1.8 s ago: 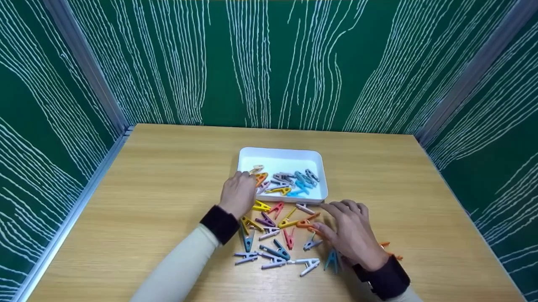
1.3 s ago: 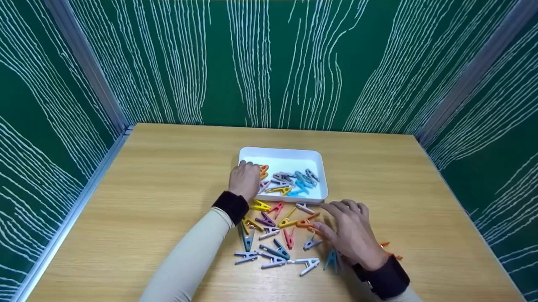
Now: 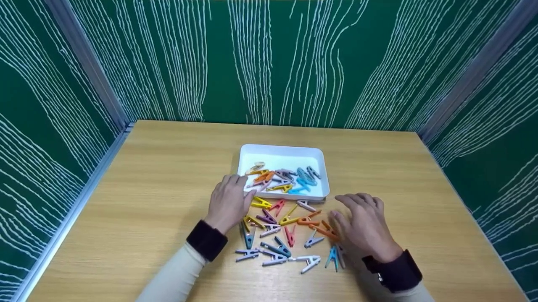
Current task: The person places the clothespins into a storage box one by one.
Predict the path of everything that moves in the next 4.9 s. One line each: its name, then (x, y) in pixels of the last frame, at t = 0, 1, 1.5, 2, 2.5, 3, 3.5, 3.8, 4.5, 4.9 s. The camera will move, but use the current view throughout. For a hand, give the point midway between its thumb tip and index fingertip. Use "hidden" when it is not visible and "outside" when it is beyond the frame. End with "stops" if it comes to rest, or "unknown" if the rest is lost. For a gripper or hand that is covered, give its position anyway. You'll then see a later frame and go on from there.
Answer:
orange clothespin: (383, 246) (383, 246) (383, 246) (376, 245) (359, 224) (325, 192) (316, 185) (311, 192) stops
left hand: (262, 183) (244, 201) (245, 205) (246, 206) (249, 208) stops
right hand: (345, 202) (381, 222) (395, 241) (396, 244) (375, 227) (340, 193) (329, 185) (328, 183) (340, 194) (349, 214)

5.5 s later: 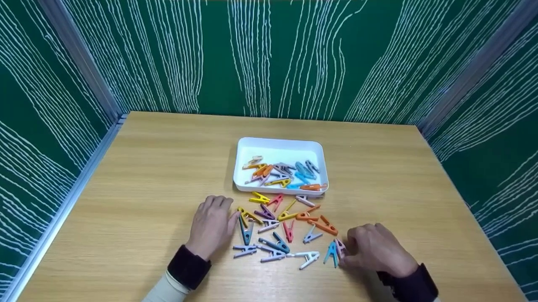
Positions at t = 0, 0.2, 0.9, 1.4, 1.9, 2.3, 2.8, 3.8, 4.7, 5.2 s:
pale pink clothespin: (340, 247) (340, 248) (340, 226) (325, 195) (311, 176) (302, 170) (294, 159) stops
left hand: (247, 205) (248, 205) (253, 206) (253, 206) (253, 207) (254, 207) (253, 207) (253, 210) (252, 248) (244, 250)
right hand: (358, 255) (362, 256) (355, 231) (339, 202) (325, 180) (316, 171) (309, 158) (335, 179) (335, 204) (332, 208)

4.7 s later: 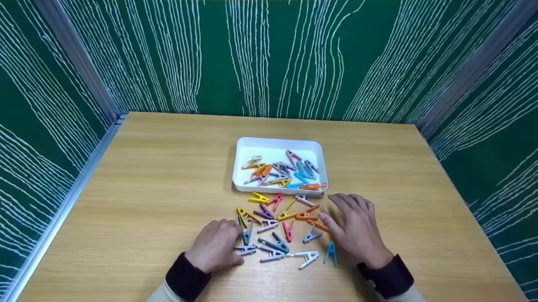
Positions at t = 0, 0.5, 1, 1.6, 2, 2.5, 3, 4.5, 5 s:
pale blue clothespin: (246, 250) (245, 248) (252, 226) (252, 182) (251, 171) (245, 177) stops
purple clothespin: (265, 212) (265, 212) (265, 212) (265, 212) (265, 212) (265, 212) (265, 212) (268, 216) (269, 201)
left hand: (251, 248) (243, 250) (257, 232) (260, 187) (259, 174) (259, 173) (260, 186) (270, 214) (274, 203)
right hand: (334, 203) (331, 207) (331, 208) (328, 210) stops

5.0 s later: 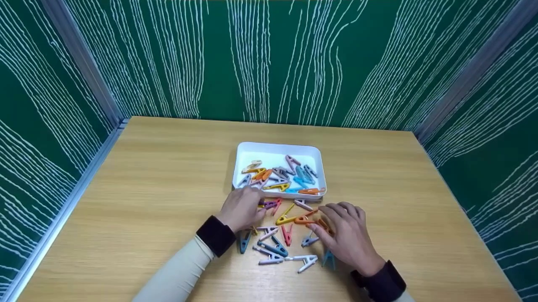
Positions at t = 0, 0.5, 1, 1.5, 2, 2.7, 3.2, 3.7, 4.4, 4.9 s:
purple clothespin: (268, 205) (266, 177) (257, 168) stops
left hand: (273, 207) (273, 179) (273, 165) (274, 168) (265, 180) (254, 199) (251, 204) stops
right hand: (325, 215) (324, 216) (325, 216) (325, 216) (326, 214) (331, 213) (340, 216) (345, 222) (336, 223) (346, 237)

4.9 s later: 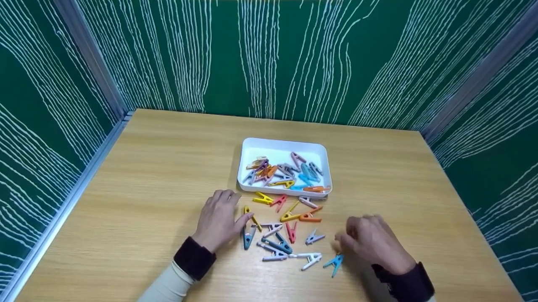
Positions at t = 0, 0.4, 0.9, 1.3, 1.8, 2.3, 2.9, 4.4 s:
orange clothespin: hidden hidden (335, 228) (335, 220) (330, 185) (315, 166) (303, 162) (303, 162)
right hand: (350, 236) (348, 231) (350, 236) (353, 226) (343, 188) (328, 170) (321, 160) (326, 214)

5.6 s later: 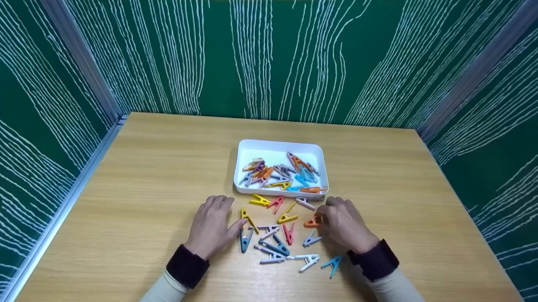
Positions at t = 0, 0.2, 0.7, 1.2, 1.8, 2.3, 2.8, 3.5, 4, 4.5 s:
orange clothespin: (313, 222) (311, 221) (309, 204) (303, 176) (288, 175) stops
left hand: (250, 208) (250, 209) (255, 210) (267, 216) (266, 216) (266, 218) (261, 218) (261, 218) (260, 217) (257, 225)
right hand: (329, 221) (330, 222) (326, 208) (318, 179) (308, 162) (311, 171) (325, 186) (330, 191) stops

